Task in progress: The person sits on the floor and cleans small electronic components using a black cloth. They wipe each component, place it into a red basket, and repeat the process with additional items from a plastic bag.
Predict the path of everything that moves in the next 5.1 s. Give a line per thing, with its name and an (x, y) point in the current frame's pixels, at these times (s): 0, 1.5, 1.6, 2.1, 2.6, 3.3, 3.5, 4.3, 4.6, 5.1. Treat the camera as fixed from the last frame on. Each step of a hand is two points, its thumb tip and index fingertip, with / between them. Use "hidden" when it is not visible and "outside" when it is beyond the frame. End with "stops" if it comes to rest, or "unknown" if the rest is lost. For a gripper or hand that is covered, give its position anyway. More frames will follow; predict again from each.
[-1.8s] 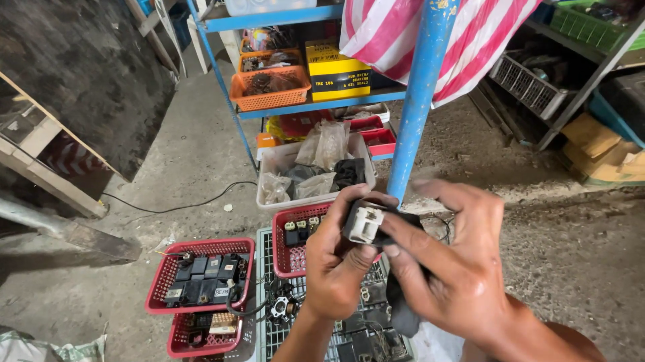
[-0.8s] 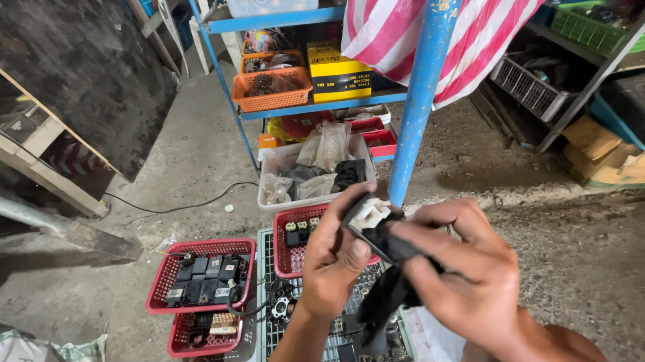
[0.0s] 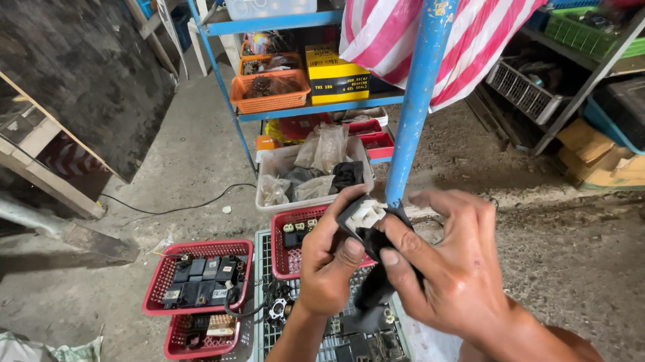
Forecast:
black cloth: (379, 274) (375, 256) (375, 250) (354, 272) (405, 248) (410, 264) (407, 267) (395, 277) (413, 263) (388, 260)
black module with white connector: (365, 225) (354, 214) (357, 214) (342, 212) (345, 233) (354, 222) (363, 226) (360, 227) (342, 223) (338, 224)
left hand: (360, 239)/(367, 189) (352, 231)/(355, 182) (359, 231)/(360, 185) (338, 232)/(345, 184) (323, 229)/(352, 187) (334, 222)/(347, 178) (347, 230)/(365, 188) (345, 229)/(361, 197) (317, 220)/(338, 182) (311, 217)/(340, 185)
right hand: (390, 253)/(383, 217) (361, 263)/(358, 221) (360, 275)/(351, 232) (357, 261)/(362, 215) (429, 220)/(421, 196) (381, 248)/(382, 239) (385, 244)/(396, 216) (376, 254)/(374, 232) (402, 245)/(401, 227) (367, 275)/(356, 243)

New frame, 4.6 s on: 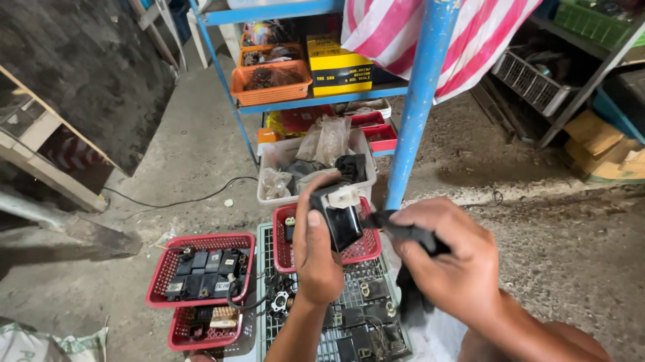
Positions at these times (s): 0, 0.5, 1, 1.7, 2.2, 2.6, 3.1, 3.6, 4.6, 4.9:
black cloth: (413, 256) (387, 253) (400, 276) (406, 258) (419, 265) (445, 282) (438, 325) (382, 294) (362, 286) (360, 293)
black module with white connector: (340, 216) (334, 218) (336, 221) (383, 225) (381, 231) (394, 280) (379, 323) (334, 290) (327, 288) (330, 295)
left hand: (314, 214)/(336, 174) (308, 211)/(337, 178) (313, 213)/(340, 185) (387, 246)/(377, 200) (367, 243)/(384, 201) (373, 254)/(404, 243) (368, 297)/(385, 298) (323, 266)/(323, 288) (326, 277)/(341, 283) (326, 286)/(340, 288)
right hand: (402, 239)/(400, 220) (366, 270)/(354, 237) (390, 230)/(382, 209) (429, 221)/(393, 194) (436, 223)/(418, 206) (433, 272)/(422, 254) (411, 311)/(393, 288) (369, 288)/(364, 276) (358, 298)/(350, 284) (362, 305)/(360, 297)

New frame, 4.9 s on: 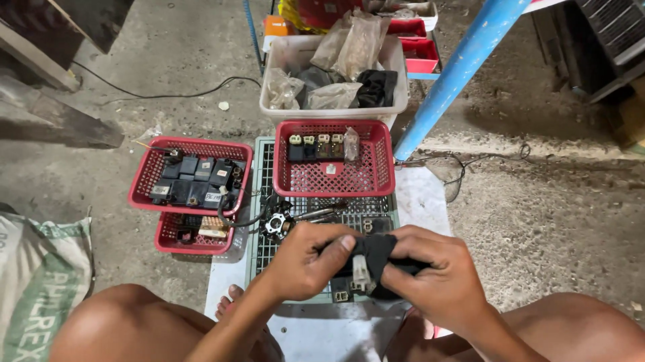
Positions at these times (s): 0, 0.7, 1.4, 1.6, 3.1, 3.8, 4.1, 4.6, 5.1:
black cloth: (386, 259) (399, 270) (391, 243) (399, 222) (363, 221) (427, 200) (422, 211) (363, 272) (354, 285)
black module with white connector: (355, 263) (362, 262) (360, 219) (364, 191) (365, 158) stops
black module with cream connector: (340, 288) (340, 288) (340, 288) (340, 288) hidden (340, 235) (354, 250) (301, 232) (322, 252)
left hand: (346, 246)/(362, 249) (357, 231)/(376, 233) (372, 245)/(362, 189) (382, 208)/(361, 162) (363, 301)/(326, 284) (350, 266)/(350, 223) (362, 278)/(364, 215) (273, 203)/(310, 185) (295, 222)/(336, 216)
right hand: (386, 274)/(386, 265) (395, 288)/(384, 248) (385, 220)/(389, 195) (406, 181)/(401, 169) (387, 195)/(377, 205) (459, 175)/(443, 177) (437, 194)/(428, 183) (364, 273)/(346, 243) (341, 259)/(350, 250)

